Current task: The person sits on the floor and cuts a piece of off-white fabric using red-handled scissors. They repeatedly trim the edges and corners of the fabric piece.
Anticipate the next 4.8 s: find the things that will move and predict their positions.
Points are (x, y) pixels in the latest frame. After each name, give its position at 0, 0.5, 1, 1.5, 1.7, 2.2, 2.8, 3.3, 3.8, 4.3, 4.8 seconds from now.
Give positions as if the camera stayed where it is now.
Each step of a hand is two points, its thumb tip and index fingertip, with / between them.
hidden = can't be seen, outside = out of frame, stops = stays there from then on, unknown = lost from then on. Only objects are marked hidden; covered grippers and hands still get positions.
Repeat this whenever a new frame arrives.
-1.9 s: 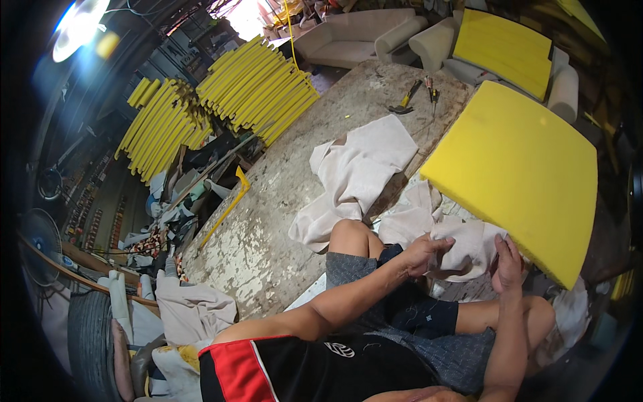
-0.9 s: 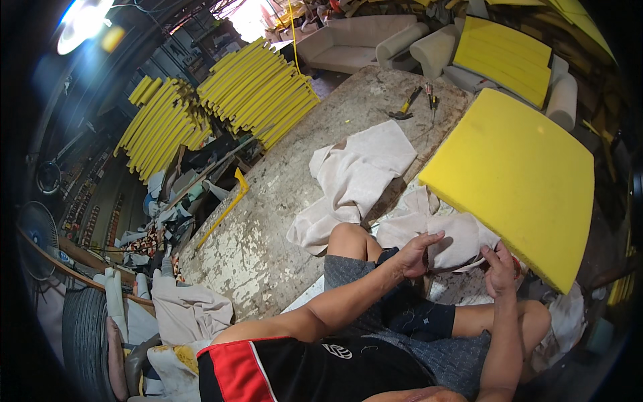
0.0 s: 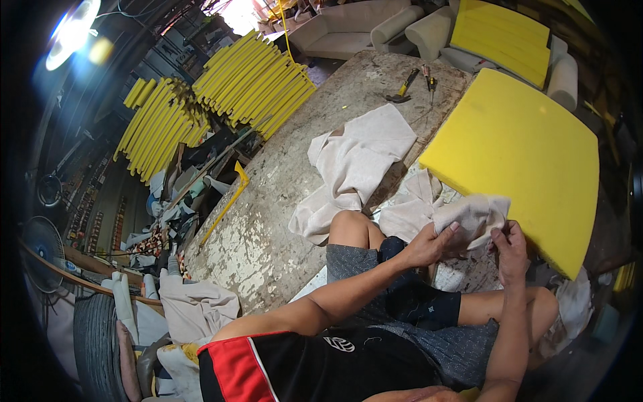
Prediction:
long off-white fabric strip: (468, 219) (481, 220) (487, 221) (471, 221) (469, 222) (463, 218) (479, 234) (466, 220) (468, 214) (471, 224) (461, 220)
left hand: (457, 226)/(465, 223) (474, 249)/(483, 236) (467, 176)/(477, 183) (450, 190)/(451, 182) (443, 192)/(450, 186) (426, 181)/(453, 187) (456, 224)/(464, 224) (448, 196)/(458, 194) (431, 168)/(447, 172) (450, 211)/(458, 207) (444, 207)/(452, 204)
right hand: (495, 230)/(495, 224) (497, 238)/(501, 221) (529, 230)/(525, 216) (511, 227)/(501, 217) (514, 224)/(506, 213) (508, 222)/(503, 221) (522, 220)/(518, 207) (510, 220)/(499, 217) (508, 232)/(496, 218) (505, 230)/(498, 220) (502, 225)/(506, 212)

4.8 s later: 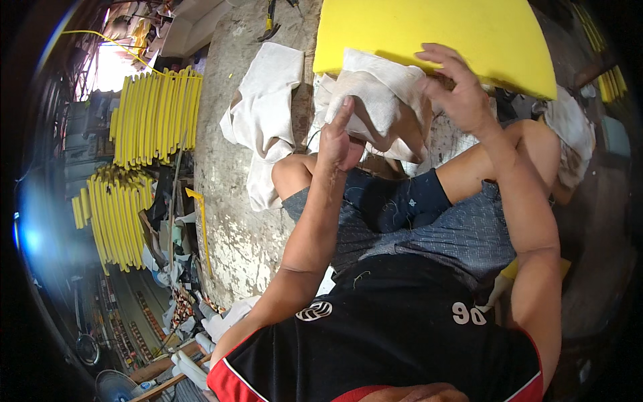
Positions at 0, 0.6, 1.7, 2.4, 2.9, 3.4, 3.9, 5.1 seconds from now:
long off-white fabric strip: (380, 98) (375, 106) (386, 107) (393, 99) (388, 98) (391, 96) (395, 96) (389, 99)
left hand: (348, 99)/(361, 90) (328, 95)/(349, 84) (366, 103)/(377, 93) (354, 94)/(366, 87) (363, 102)/(374, 89) (374, 112)/(382, 116) (365, 113)/(377, 116) (349, 109)/(367, 98)
right hand: (426, 76)/(422, 61) (434, 87)/(430, 74) (414, 86)/(404, 96) (433, 67)/(417, 64) (429, 71)/(408, 75) (434, 67)/(419, 61) (444, 60)/(429, 59) (451, 56)/(464, 66)

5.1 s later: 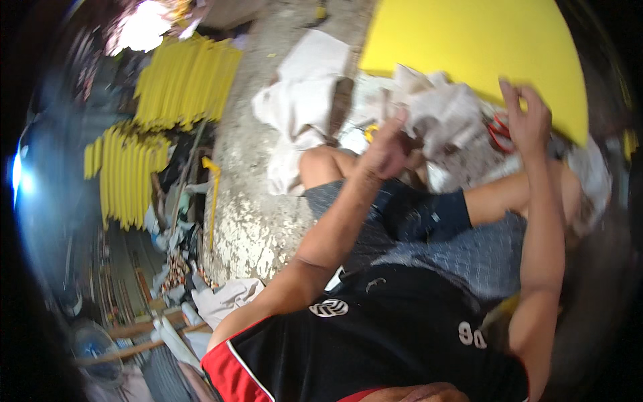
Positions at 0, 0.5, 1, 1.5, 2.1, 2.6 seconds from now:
long off-white fabric strip: (437, 111) (442, 105) (458, 101) (461, 103) (485, 109) (489, 114)
left hand: (399, 111)/(414, 104) (443, 135)/(444, 121) (454, 147)/(441, 141) (445, 150)/(449, 131) (416, 126)/(415, 122) (411, 120)/(401, 120)
right hand: (503, 85)/(512, 97) (469, 115)/(460, 105) (505, 97)/(495, 88) (508, 106)/(496, 89) (574, 97)/(557, 76) (589, 89)/(576, 77)

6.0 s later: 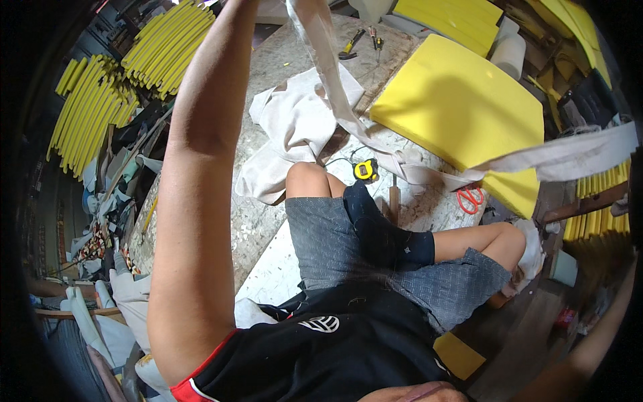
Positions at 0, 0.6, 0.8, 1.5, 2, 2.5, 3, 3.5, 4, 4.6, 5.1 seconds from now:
long off-white fabric strip: (422, 173) (478, 81) (385, 94) (421, 151) (406, 175) (403, 184) (395, 189) (393, 166) (381, 177) (391, 175) (386, 173)
left hand: outside outside (401, 25)/(401, 27) (400, 148)/(412, 159) (392, 211)/(395, 196) (382, 186)/(381, 195) (357, 186)/(354, 191) (376, 148)/(378, 155) (352, 152)/(359, 158) (357, 180)/(369, 176) (363, 199)/(372, 192)

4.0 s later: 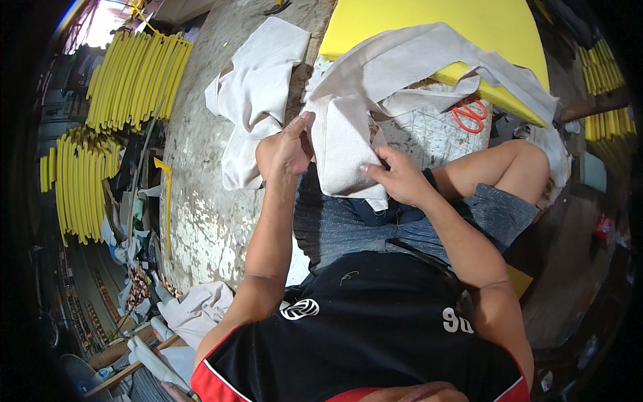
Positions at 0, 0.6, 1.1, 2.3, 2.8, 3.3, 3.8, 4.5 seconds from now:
long off-white fabric strip: (347, 126) (352, 122) (347, 121) (339, 121) (339, 124) (340, 125) (341, 127) (331, 123)
left hand: (304, 110)/(316, 112) (312, 144)/(330, 130) (324, 165)/(339, 148) (315, 146)/(324, 135) (329, 151)/(334, 138) (338, 147)/(348, 140) (344, 145)/(358, 146) (331, 132)/(347, 137)
right hand: (363, 169)/(365, 162) (376, 148)/(367, 136) (368, 156)/(364, 144) (365, 162)/(361, 146) (369, 155)/(368, 150) (378, 144)/(376, 146) (372, 147)/(367, 150) (407, 116)/(409, 117)

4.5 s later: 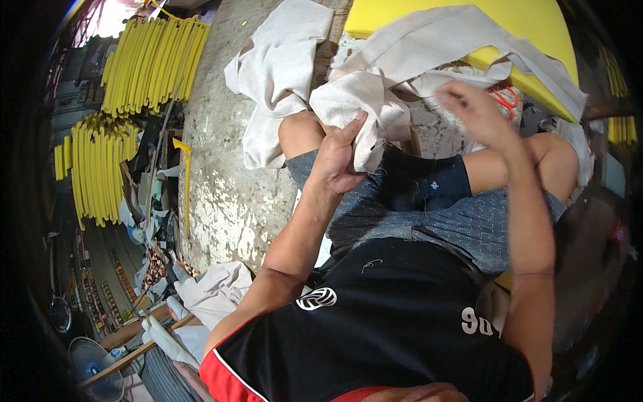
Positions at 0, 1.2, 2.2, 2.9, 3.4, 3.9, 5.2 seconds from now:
long off-white fabric strip: (362, 100) (347, 72) (360, 73) (361, 74) (360, 75) (361, 75) (397, 94)
red-handled scissors: (502, 97) (487, 99) (425, 144) (427, 146) (424, 146) (423, 146) (480, 111)
left hand: (361, 110)/(377, 116) (347, 83)/(358, 70) (374, 88)/(374, 70) (377, 92)/(382, 79) (378, 93)/(382, 82) (373, 91)/(371, 75) (409, 121)/(409, 128)
right hand: (441, 98)/(442, 99) (483, 135)/(478, 108) (430, 154)/(419, 169) (429, 154)/(421, 169) (422, 158)/(420, 167) (420, 159)/(425, 173) (438, 100)/(445, 117)

